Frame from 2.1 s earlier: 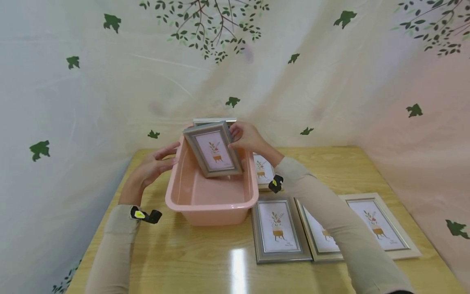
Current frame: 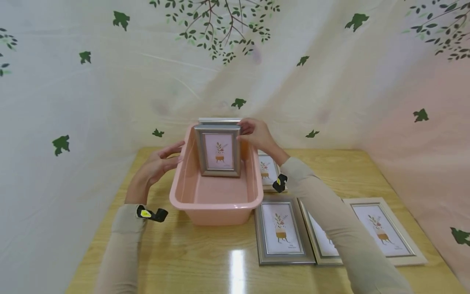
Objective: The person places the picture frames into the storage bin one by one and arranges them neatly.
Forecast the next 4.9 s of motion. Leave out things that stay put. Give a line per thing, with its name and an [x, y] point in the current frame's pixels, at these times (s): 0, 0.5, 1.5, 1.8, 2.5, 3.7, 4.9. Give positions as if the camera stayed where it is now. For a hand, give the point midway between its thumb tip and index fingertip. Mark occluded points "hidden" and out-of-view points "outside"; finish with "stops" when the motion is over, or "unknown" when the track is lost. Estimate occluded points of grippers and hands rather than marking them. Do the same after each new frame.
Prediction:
right hand: [238, 132] [238, 129] [244, 130] [261, 128] [279, 155] [278, 163] [284, 145]

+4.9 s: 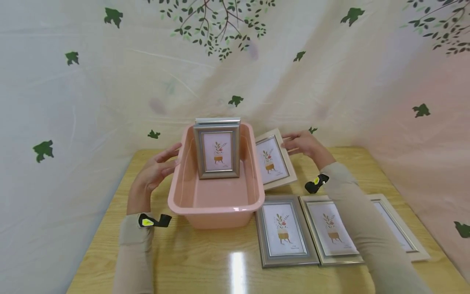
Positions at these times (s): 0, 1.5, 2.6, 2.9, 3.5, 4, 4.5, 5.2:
cream wooden picture frame: [269, 161] [259, 104] [216, 152] [215, 159] stops
right hand: [282, 141] [287, 84] [231, 133] [230, 143] [228, 136] [239, 141] [237, 137] [255, 136]

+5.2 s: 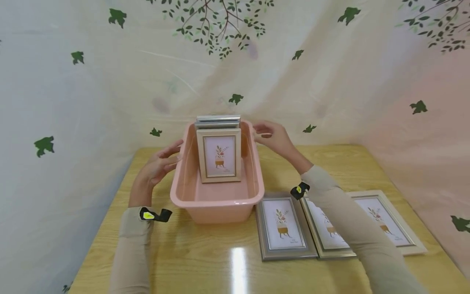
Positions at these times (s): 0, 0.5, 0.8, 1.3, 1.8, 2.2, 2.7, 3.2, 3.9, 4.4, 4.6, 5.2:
silver picture frame: [283, 225] [283, 225] [283, 225] [283, 226] [284, 223] [282, 210] [281, 199] [280, 186] [280, 171] [286, 159] [289, 151] [292, 125]
right hand: [254, 133] [277, 172] [284, 190] [285, 196] [285, 194] [286, 182] [289, 170] [293, 157] [296, 142] [303, 131] [307, 123] [318, 94]

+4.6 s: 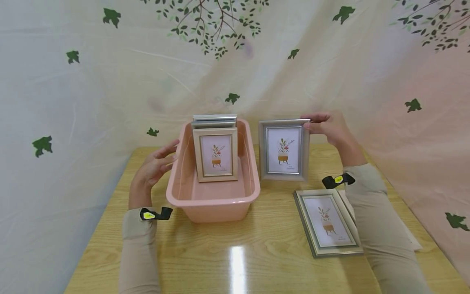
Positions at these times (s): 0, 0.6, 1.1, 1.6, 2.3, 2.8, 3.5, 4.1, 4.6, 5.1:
silver picture frame: [283, 150] [286, 124] [277, 104] [237, 112] [215, 147] [219, 155] [219, 163] [220, 163] [217, 160] [215, 160]
right hand: [302, 122] [312, 93] [309, 69] [268, 79] [236, 117] [239, 129] [236, 141] [237, 143] [235, 139] [232, 137]

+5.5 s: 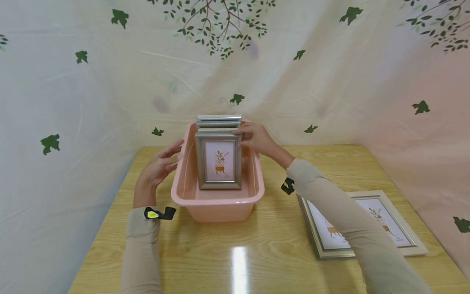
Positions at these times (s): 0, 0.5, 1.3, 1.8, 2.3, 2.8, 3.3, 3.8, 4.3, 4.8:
pale gold picture frame: [328, 229] [328, 229] [328, 229] [328, 229] [328, 229] [328, 229] [328, 229] [328, 229] [342, 231] [342, 231]
right hand: [236, 139] [236, 139] [238, 138] [247, 135] [278, 148] [312, 175] [331, 190] [331, 196] stops

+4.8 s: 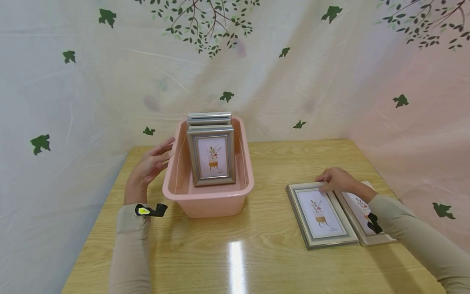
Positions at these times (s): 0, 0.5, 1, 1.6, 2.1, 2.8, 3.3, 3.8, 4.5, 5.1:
pale gold picture frame: [320, 214] [314, 205] [313, 203] [303, 191] [296, 179] [290, 149] [285, 125] [253, 115] [214, 125] [212, 143]
right hand: [317, 186] [316, 176] [318, 171] [318, 162] [313, 151] [311, 119] [311, 91] [284, 80] [244, 92] [237, 114]

